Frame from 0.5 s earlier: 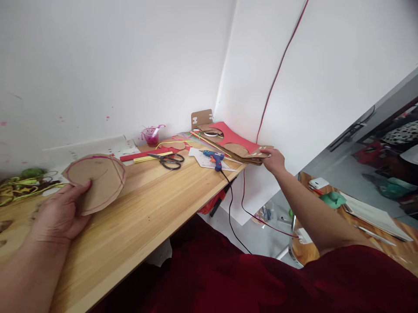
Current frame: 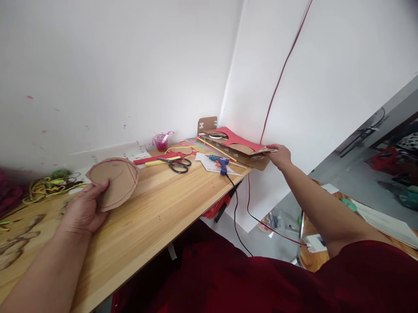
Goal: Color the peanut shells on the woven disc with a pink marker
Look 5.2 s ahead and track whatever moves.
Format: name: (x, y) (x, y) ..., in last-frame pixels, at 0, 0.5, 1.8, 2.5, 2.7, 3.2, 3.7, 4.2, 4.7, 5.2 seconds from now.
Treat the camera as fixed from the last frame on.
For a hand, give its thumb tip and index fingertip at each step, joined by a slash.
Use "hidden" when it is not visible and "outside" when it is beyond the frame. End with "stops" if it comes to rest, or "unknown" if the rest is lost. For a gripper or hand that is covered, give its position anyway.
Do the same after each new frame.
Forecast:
rounded cardboard cutout with pink outline: (114, 183) (111, 182) (100, 179) (113, 168) (113, 169) (105, 166) (118, 171) (92, 166) (84, 165) (101, 163)
stack of cardboard and red paper sheets: (236, 144) (232, 149) (227, 144) stops
black-handled scissors: (176, 163) (176, 163) (176, 163) (176, 163) (176, 163) (176, 163) (176, 163) (174, 165) (173, 165) (141, 152)
left hand: (110, 185)/(111, 176) (107, 180)/(99, 174) (100, 176)/(102, 179) (92, 172)/(98, 184) (92, 171)/(98, 182) (98, 173)/(90, 179) (103, 172)/(103, 175) (85, 172)/(79, 171) (82, 172)/(75, 170) (98, 171)/(93, 170)
right hand: (262, 152)/(265, 148) (247, 155)/(250, 152) (112, 171)/(123, 177) (122, 158)/(129, 167) (119, 159)/(124, 166) (119, 158)/(124, 166) (128, 156)/(140, 164) (172, 162)/(175, 162) (175, 168)/(177, 167) (129, 154)/(144, 163)

